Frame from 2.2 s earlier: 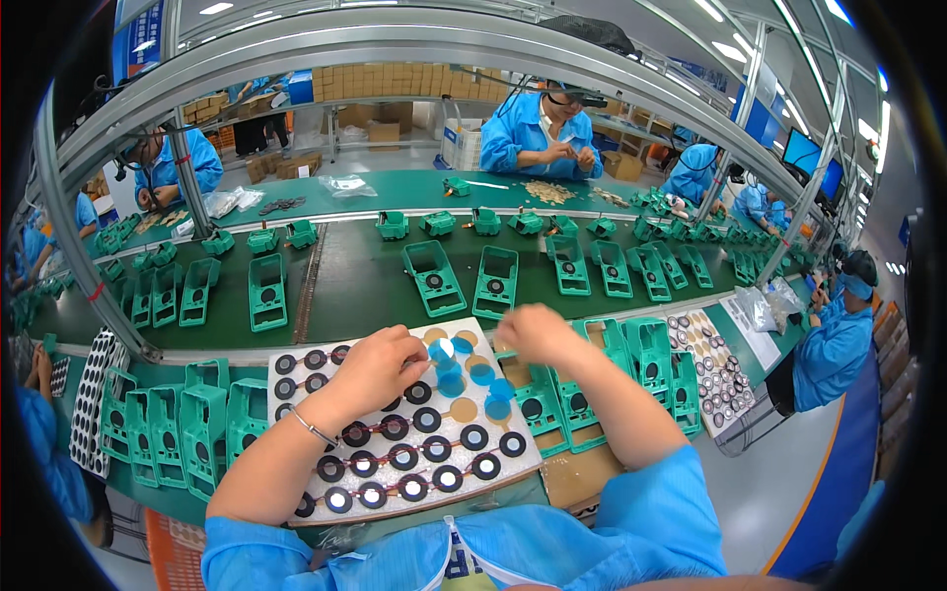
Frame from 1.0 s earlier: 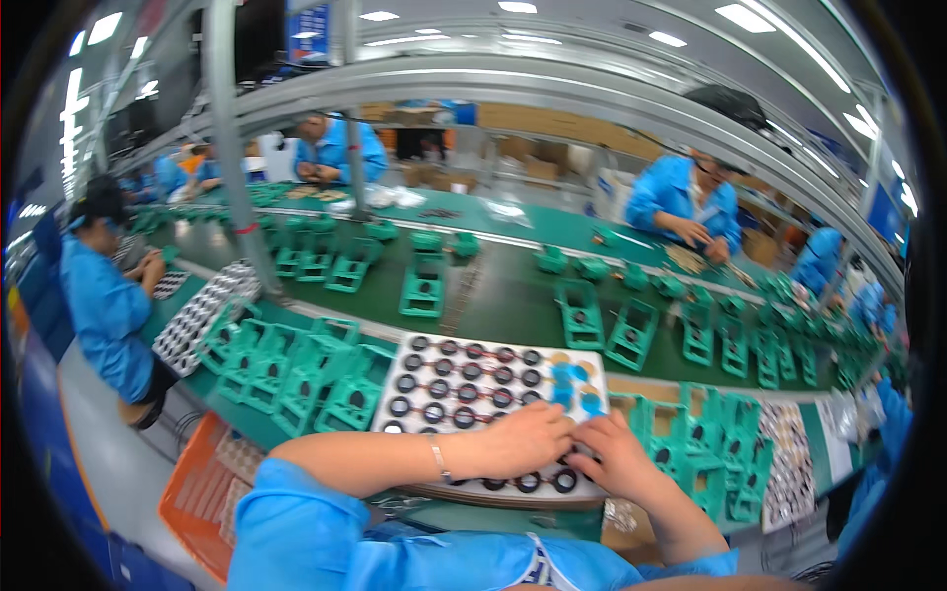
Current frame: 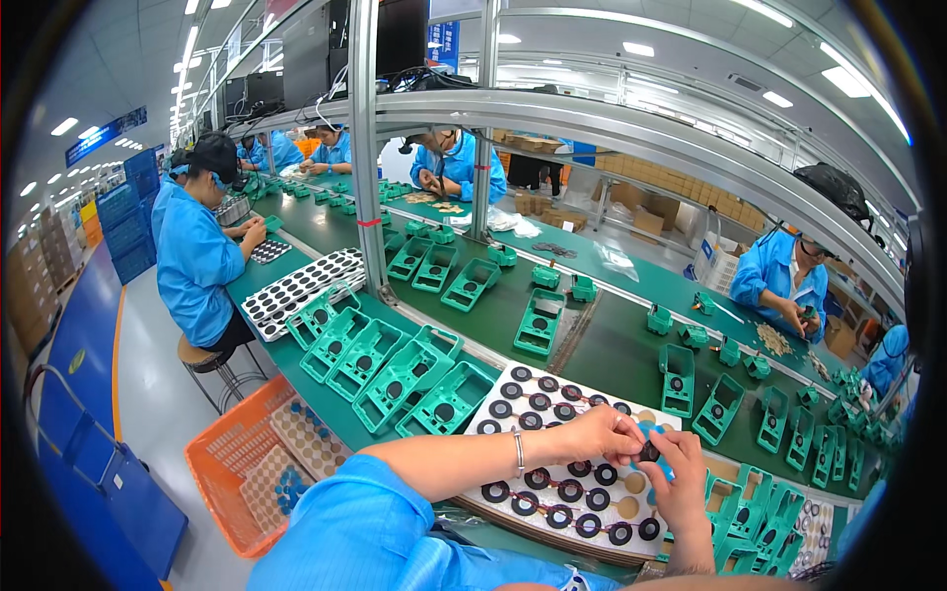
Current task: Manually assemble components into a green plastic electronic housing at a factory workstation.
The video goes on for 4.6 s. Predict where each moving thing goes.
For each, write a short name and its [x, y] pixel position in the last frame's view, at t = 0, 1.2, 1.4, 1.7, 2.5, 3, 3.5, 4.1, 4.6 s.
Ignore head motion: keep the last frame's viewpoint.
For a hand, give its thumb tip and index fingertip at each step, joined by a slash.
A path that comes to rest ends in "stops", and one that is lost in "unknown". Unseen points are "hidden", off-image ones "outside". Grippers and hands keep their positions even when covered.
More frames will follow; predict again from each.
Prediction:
green plastic housing: [540, 322] [540, 322] [540, 322] [540, 322] [665, 406] [660, 409] [657, 409] [656, 407] [671, 376]
round black wired speaker: [648, 449] [691, 416] [689, 416] [671, 409] [644, 421] [646, 422] [644, 425] [647, 423] [670, 379]
left hand: [638, 445]/[641, 446] [634, 425]/[632, 422] [569, 304]/[563, 305] [516, 327]/[503, 317] [632, 424]/[631, 415] [640, 431]/[637, 418] [638, 434]/[640, 417] [641, 432]/[647, 406] [610, 420]/[609, 415]
right hand: [641, 469]/[654, 435] [685, 431]/[704, 407] [686, 431]/[700, 411] [682, 430]/[697, 409] [652, 435]/[659, 415] [651, 439]/[653, 419] [675, 427]/[701, 400] [664, 408]/[661, 400] [688, 378]/[693, 384]

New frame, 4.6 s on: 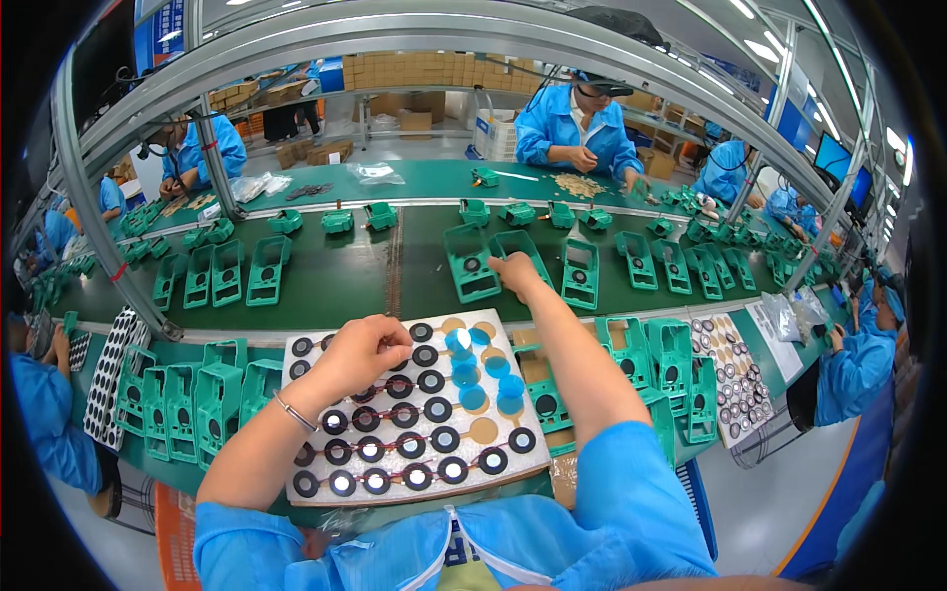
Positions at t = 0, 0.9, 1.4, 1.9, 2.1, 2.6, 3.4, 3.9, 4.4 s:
green plastic housing: [471, 262] [496, 260] stops
green plastic housing: [657, 426] [657, 426] [657, 426] [657, 426] [657, 426] [657, 426] [657, 426] [657, 426] [657, 445]
round black wired speaker: [472, 264] [498, 263] stops
round black wired speaker: [363, 393] [363, 393] [416, 395] [465, 376] [474, 389] [487, 395] [662, 381] [728, 401] [726, 423]
round blue protective film: hidden hidden [423, 381] [451, 350] [456, 353] [465, 361] [472, 336] [451, 340] [451, 340]
left hand: [407, 352]/[405, 347] [374, 365]/[368, 365] [384, 319]/[389, 322] [434, 367]/[436, 361] [448, 385]/[450, 385] [465, 386]/[465, 390] [464, 362]/[451, 354] [643, 462]/[630, 473] [639, 447]/[630, 456]
right hand: [487, 259]/[496, 261] [430, 377]/[426, 359] [436, 342]/[399, 374] [460, 393]/[448, 357] [465, 394]/[461, 354] [489, 396]/[484, 361] [647, 390]/[640, 353] [720, 405]/[724, 381] [708, 437]/[717, 406]

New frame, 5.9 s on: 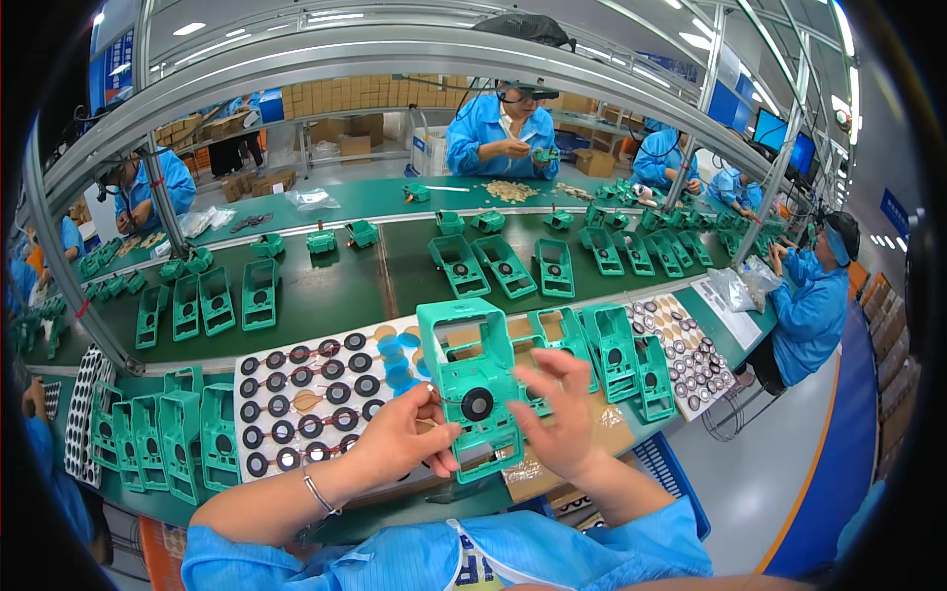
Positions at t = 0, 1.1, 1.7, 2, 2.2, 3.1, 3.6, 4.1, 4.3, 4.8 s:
green plastic housing: [472, 389] [385, 287] [391, 268] stops
round black wired speaker: [476, 403] [387, 291] [393, 276] stops
round black wired speaker: hidden hidden [458, 410] [451, 399] [448, 398] [466, 356] [421, 309] stops
round blue protective film: hidden hidden hidden hidden hidden [397, 370] [390, 367] [378, 347] [369, 350] [356, 362]
left hand: [458, 430]/[458, 409] [373, 289]/[370, 294] [413, 386]/[418, 385] [437, 401]/[449, 398] [431, 393]/[445, 392] [392, 372]/[390, 373] [380, 351]/[393, 354] [365, 359]/[373, 352] [361, 352]/[376, 338] [312, 278]/[312, 275]
right hand: [511, 406]/[519, 372] [460, 454]/[451, 444] [460, 408]/[459, 405] [453, 405]/[450, 391] [449, 416]/[445, 389] [477, 350]/[466, 328] [433, 318]/[421, 290] [417, 324]/[410, 291] stops

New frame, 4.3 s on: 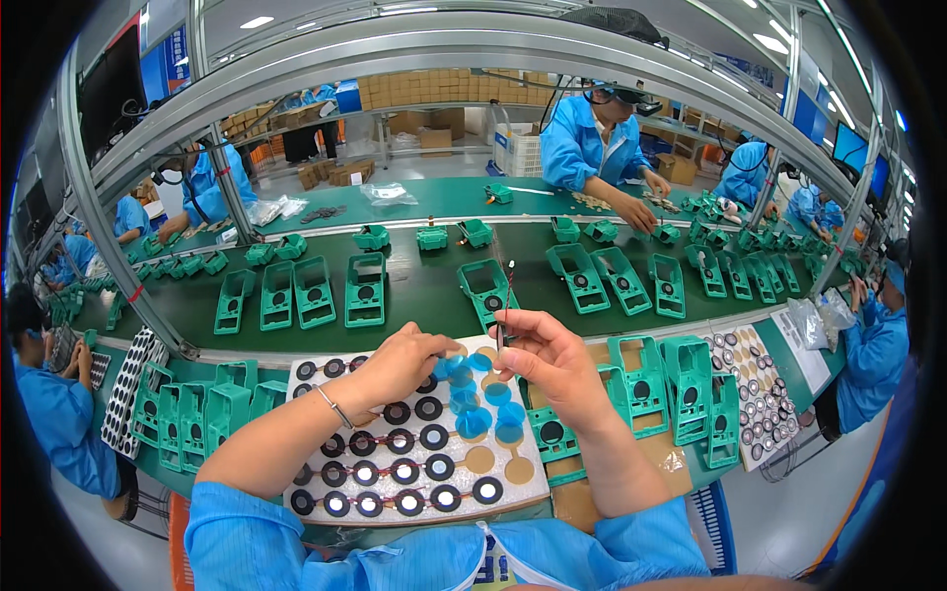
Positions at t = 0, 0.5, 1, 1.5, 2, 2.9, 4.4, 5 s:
green plastic housing: [365, 290] [365, 290] [365, 290] [454, 312] [454, 336] [444, 341] [410, 291] [410, 291]
round black wired speaker: [500, 337] [505, 330] [493, 324] [471, 329] [453, 349] [446, 353] [410, 294] [410, 294]
round blue protective film: [445, 368] [430, 380] [430, 380] [430, 380] [430, 380] [430, 380] [430, 380] hidden
left hand: [436, 368]/[454, 354] [389, 283]/[389, 279] [366, 307]/[357, 308] [437, 349]/[438, 335] [447, 376]/[446, 365] [444, 382]/[453, 358] [400, 382]/[400, 376] [406, 369]/[411, 363]
right hand: [506, 356]/[499, 316] [508, 349]/[503, 310] [498, 349]/[499, 321] [485, 359]/[479, 335] [481, 371]/[467, 353] [476, 380]/[458, 359] [468, 366]/[469, 359] [463, 372]/[462, 356]

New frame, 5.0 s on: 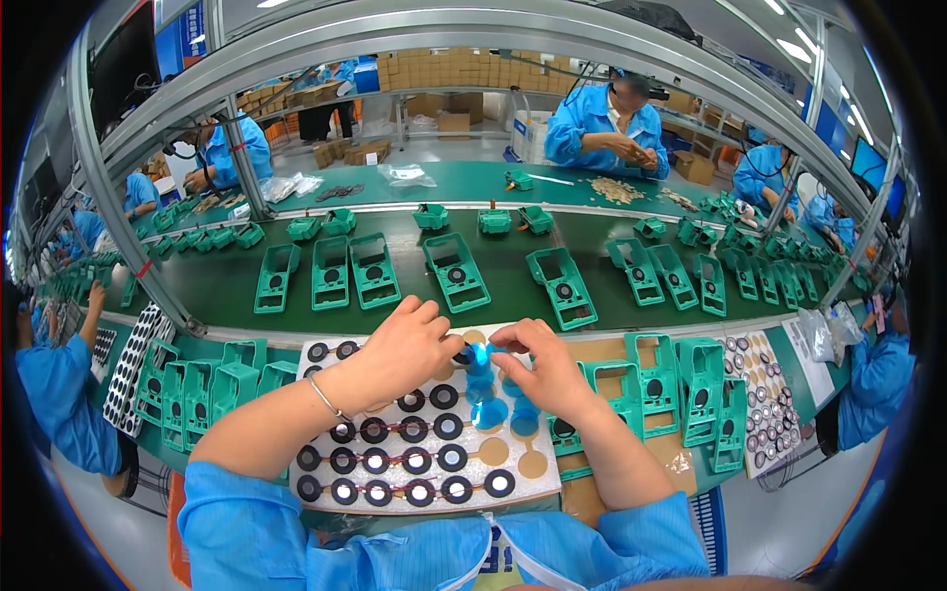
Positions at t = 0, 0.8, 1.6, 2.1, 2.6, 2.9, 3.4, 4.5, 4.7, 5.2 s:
green plastic housing: [373, 270] [373, 270] [373, 270] [373, 270] [373, 270] [373, 270] [373, 270] [427, 345] [413, 347] [406, 339]
round black wired speaker: [462, 355] hidden [474, 358] [473, 346] [468, 346] [509, 307] [511, 302] [442, 343] [432, 351] [427, 351]
round blue protective film: hidden hidden hidden hidden [467, 349] [461, 361] [439, 361] stops
left hand: [437, 355]/[442, 349] [445, 369]/[448, 363] [445, 358]/[457, 350] [456, 346]/[460, 347] [448, 348]/[452, 353] [442, 359]/[445, 354] [402, 262]/[396, 263] [424, 359]/[434, 341] [418, 374]/[425, 344] [417, 378]/[419, 342]
right hand: [497, 360]/[496, 344] [475, 381]/[471, 351] [471, 378]/[470, 334] [477, 368]/[470, 325] [482, 360]/[474, 321] [507, 325]/[511, 289] [514, 317]/[515, 290] [463, 363]/[457, 339] [459, 369]/[448, 349] [452, 370]/[440, 348]

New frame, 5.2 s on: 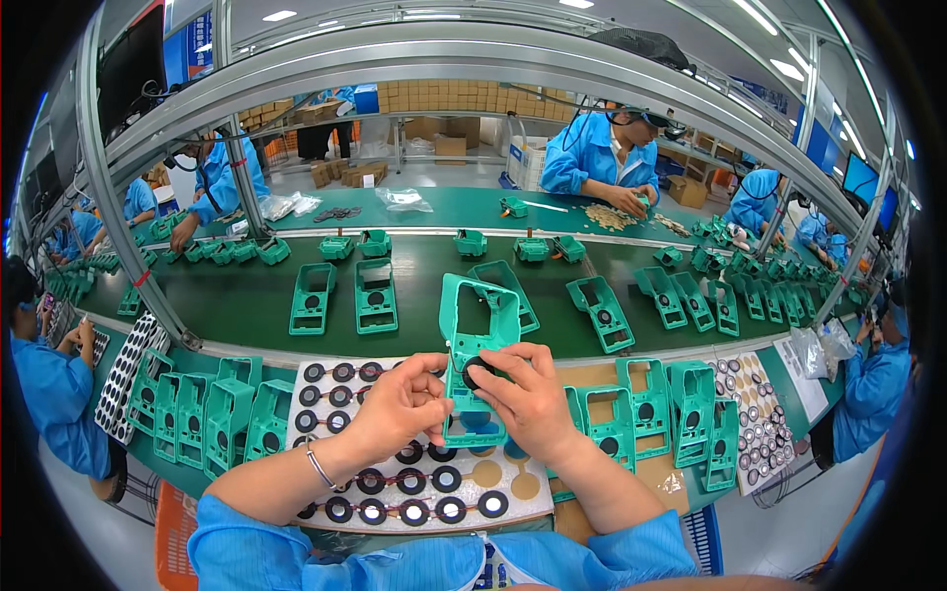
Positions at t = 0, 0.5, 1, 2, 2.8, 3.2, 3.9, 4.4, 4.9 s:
green plastic housing: [479, 359] [493, 357] [442, 280] [444, 314] stops
round black wired speaker: [476, 374] [490, 375] [442, 283] [445, 321] stops
round black wired speaker: [427, 368] [427, 368] [427, 368] [427, 368] [439, 387] [473, 366] [466, 374] [491, 339] [491, 331]
left hand: [452, 403]/[450, 367] [460, 412]/[461, 367] [424, 301]/[423, 284] [402, 369]/[402, 364] [420, 389]/[423, 382] [409, 328]/[407, 319] [445, 371]/[444, 375] [426, 380]/[426, 377] [386, 291]/[381, 293]
right hand: [485, 395]/[476, 372] [495, 366]/[500, 342] [527, 332]/[538, 312] [483, 374]/[483, 353] [435, 405]/[440, 380] [474, 385]/[463, 353] [460, 397]/[449, 362] [487, 356]/[485, 323] [490, 351]/[484, 318]

